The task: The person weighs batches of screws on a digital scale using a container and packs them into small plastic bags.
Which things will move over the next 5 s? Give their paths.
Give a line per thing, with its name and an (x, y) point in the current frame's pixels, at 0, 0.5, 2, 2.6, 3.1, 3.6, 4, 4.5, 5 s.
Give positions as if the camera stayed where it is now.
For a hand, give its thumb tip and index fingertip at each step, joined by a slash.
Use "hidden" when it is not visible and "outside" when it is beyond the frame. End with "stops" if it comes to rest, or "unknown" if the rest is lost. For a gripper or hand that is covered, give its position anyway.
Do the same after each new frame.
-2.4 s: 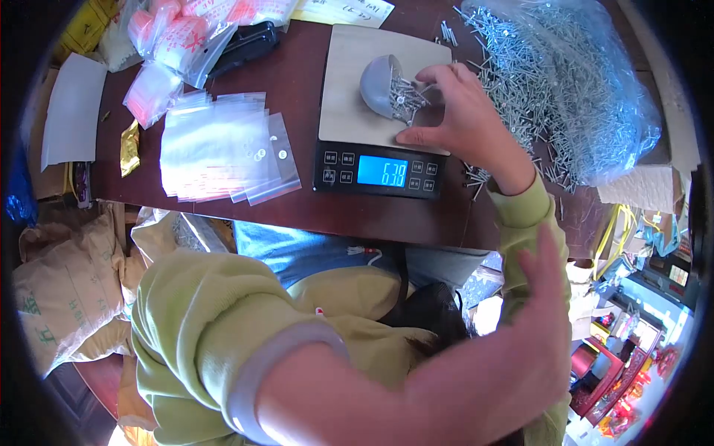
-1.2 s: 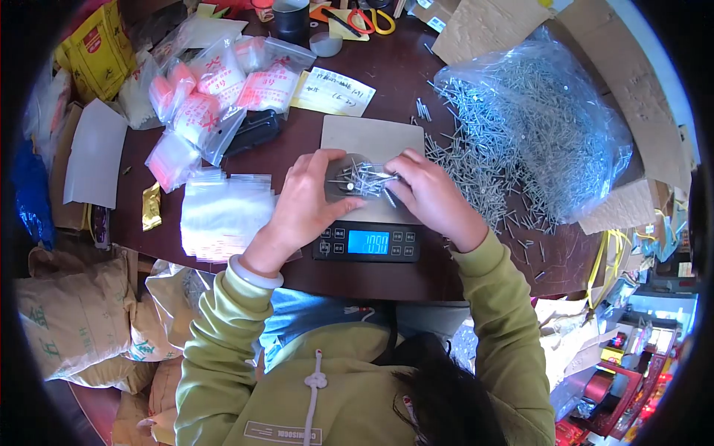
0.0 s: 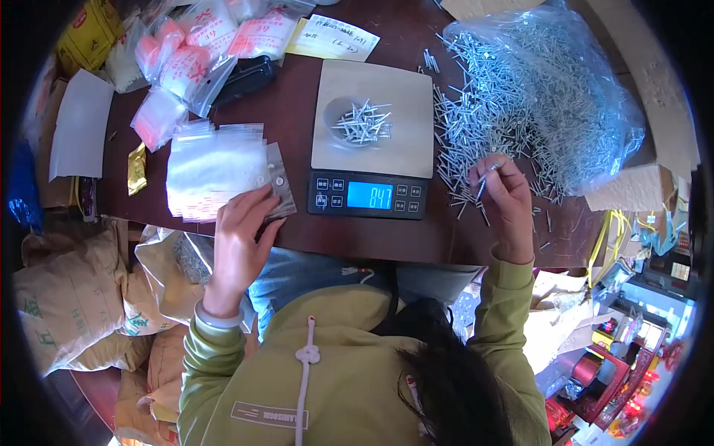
small clear zip bag: (278, 184) (278, 172) (324, 254) (327, 256) (328, 260) (342, 275) (404, 324) (386, 318) (325, 206)
left hand: (273, 221)/(272, 199) (265, 205)/(270, 196) (328, 249)/(320, 244) (337, 252)/(324, 247) (341, 254)/(330, 246) (354, 273)/(346, 257) (390, 324)/(392, 311) (371, 317)/(357, 313) (328, 229)/(324, 222)
right hand: (483, 171)/(480, 165) (408, 134)/(411, 125) (388, 112)/(393, 100) (413, 96)/(415, 86) (390, 109)/(396, 106) (455, 148)/(459, 137) (411, 298)/(424, 296) (403, 254)/(413, 250) (361, 149)/(380, 86)

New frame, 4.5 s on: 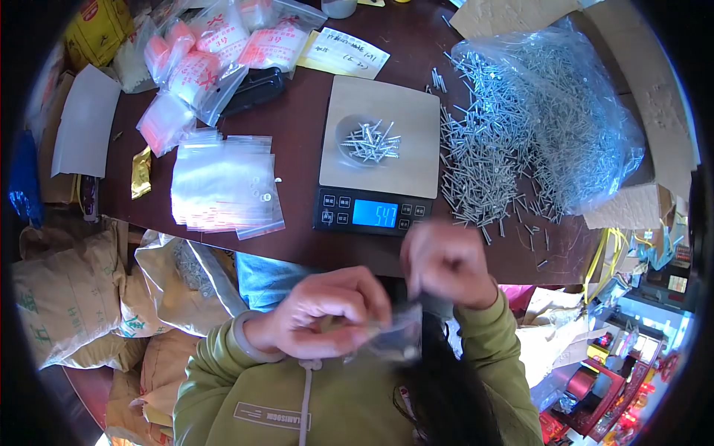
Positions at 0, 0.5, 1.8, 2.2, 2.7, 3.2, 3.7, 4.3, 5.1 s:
small translucent plastic cup: (361, 140) (371, 138) (395, 154) stops
small clear zip bag: (393, 336) (335, 225) (353, 207) (372, 279) (381, 304) (190, 284) hidden hidden hidden
batch of silver screws: (370, 143) (384, 138) (354, 211) (369, 282) (379, 307) (189, 286) hidden hidden hidden
left hand: (378, 335)/(364, 331) (337, 247)/(333, 241) (344, 212)/(341, 207) (379, 293)/(384, 268) (353, 303)/(355, 297) (170, 288)/(169, 278) (218, 262)/(217, 249) (234, 248)/(234, 230) (248, 233)/(249, 199)
right hand: (410, 275)/(419, 271) (370, 169)/(392, 108) (400, 197)/(411, 148) (395, 278)/(411, 274) (390, 325)/(428, 310) (460, 219)/(496, 162) (490, 166)/(503, 139) (521, 134)/(530, 120) (503, 101)/(490, 95)

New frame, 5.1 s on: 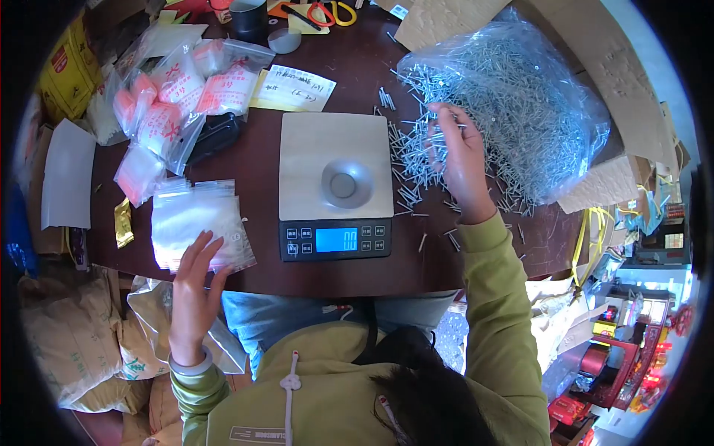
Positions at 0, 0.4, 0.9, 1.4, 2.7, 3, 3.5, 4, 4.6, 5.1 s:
small clear zip bag: (231, 236) (231, 236) (231, 236) (231, 236) (231, 236) (231, 236) (243, 229) (255, 245) (291, 302) (302, 304)
batch of silver screws: (442, 134) (346, 173) (347, 186) stops
left hand: (222, 272)/(218, 241) (232, 274)/(227, 245) (234, 274)/(230, 245) (309, 293)/(316, 272) (241, 279)/(246, 261) (240, 280)/(241, 261) (235, 262)/(239, 250) (236, 263)/(241, 255) (294, 296)/(282, 291) (307, 298)/(296, 288)
right hand: (442, 110)/(430, 107) (326, 174)/(339, 153) (415, 113)/(401, 122) (481, 166)/(472, 169) (415, 212)/(410, 208) (364, 186)/(358, 172) (423, 176)/(418, 165) (435, 191)/(432, 182) stops

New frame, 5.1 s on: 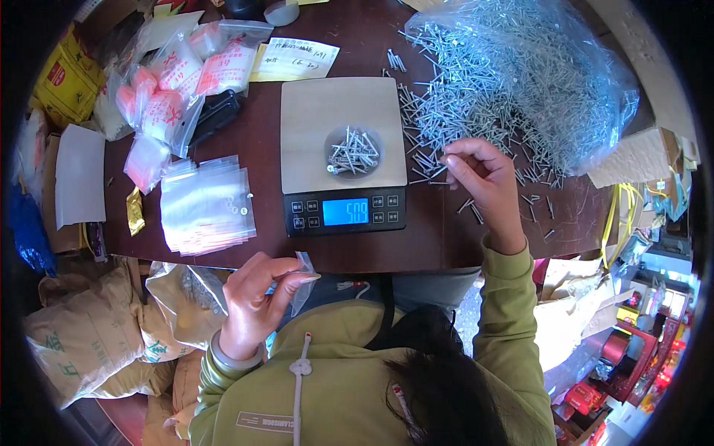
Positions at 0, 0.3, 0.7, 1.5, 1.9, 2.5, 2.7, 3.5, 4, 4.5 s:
small clear zip bag: (302, 283) (305, 286) (302, 287) (302, 293) (302, 293) (309, 296) (299, 297) (346, 328) (257, 295) (259, 230)
left hand: (307, 277)/(295, 266) (309, 280)/(298, 267) (310, 280)/(299, 270) (311, 279)/(297, 273) (312, 279)/(295, 273) (318, 281)/(305, 274) (311, 281)/(298, 273) (342, 338)/(338, 330) (274, 304)/(263, 302) (278, 253)/(272, 245)
right hand: (449, 160)/(445, 150) (449, 161)/(446, 151) (448, 162)/(444, 151) (441, 164)/(438, 154) (444, 163)/(439, 154) (406, 139)/(399, 131) (373, 147)/(370, 127) (354, 315)/(355, 301) (374, 195)/(372, 182) (347, 187)/(338, 123)

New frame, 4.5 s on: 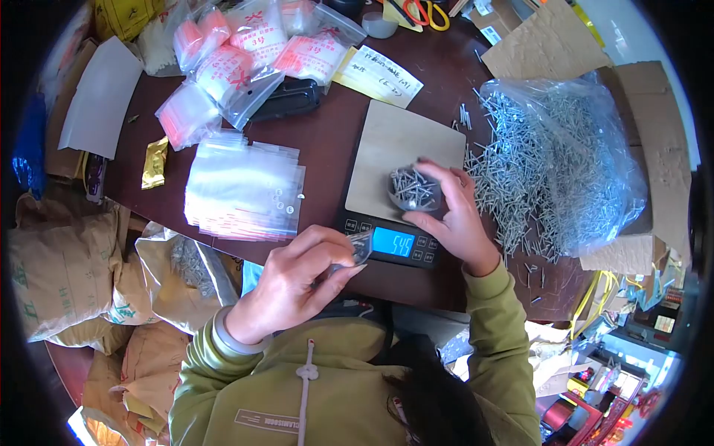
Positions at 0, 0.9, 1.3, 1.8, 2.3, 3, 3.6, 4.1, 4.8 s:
small translucent plastic cup: (415, 190) (466, 195) (429, 185) (424, 182) stops
small clear zip bag: (355, 250) (408, 213) (399, 239) (405, 341) (391, 367) (400, 367) (227, 317) hidden hidden
batch of silver screws: (414, 188) (403, 219) (395, 241) (400, 336) hidden hidden hidden hidden hidden
left hand: (347, 271)/(347, 263) (401, 225)/(414, 218) (383, 248)/(378, 246) (393, 351)/(396, 345) (393, 368)/(397, 359) (375, 352)/(376, 353) (212, 312)/(207, 299) unknown
right hand: (407, 222)/(425, 165) (459, 219)/(467, 165) (431, 225)/(454, 172) (424, 336)/(433, 334) (404, 367)/(409, 360) (428, 389)/(438, 375) (483, 296)/(494, 281) (500, 267)/(523, 257) (508, 252)/(530, 240)

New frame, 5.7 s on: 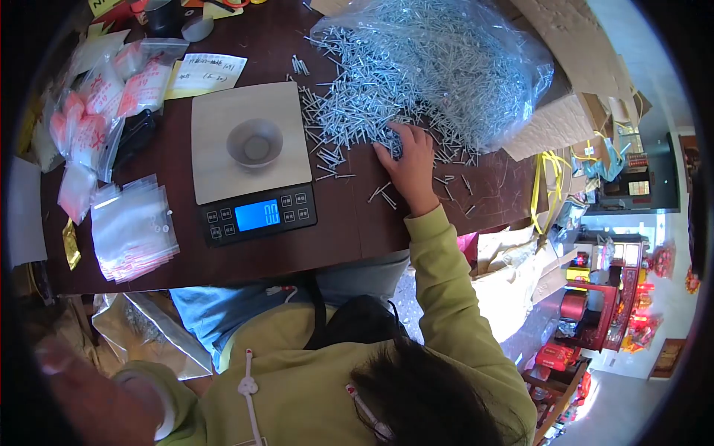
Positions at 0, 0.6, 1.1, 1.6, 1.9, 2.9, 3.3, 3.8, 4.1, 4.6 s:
small translucent plastic cup: (254, 143) (254, 143) (262, 144) (270, 145) (261, 147) stops
small clear zip bag: hidden (140, 223) (140, 223) (140, 223) (140, 223) (145, 230) (179, 271) (193, 273) (209, 278) (225, 290)
batch of silver screws: (393, 145) (408, 108) (263, 125) (265, 143) (257, 147) stops
right hand: (379, 147)/(393, 123) (394, 100)/(399, 97) (249, 116)/(257, 109) (281, 115)/(289, 107) (369, 114)/(372, 99) (331, 144)/(328, 136) (319, 145)/(313, 125) (309, 127)/(308, 117) (271, 152)/(268, 137) (324, 127)/(332, 109)

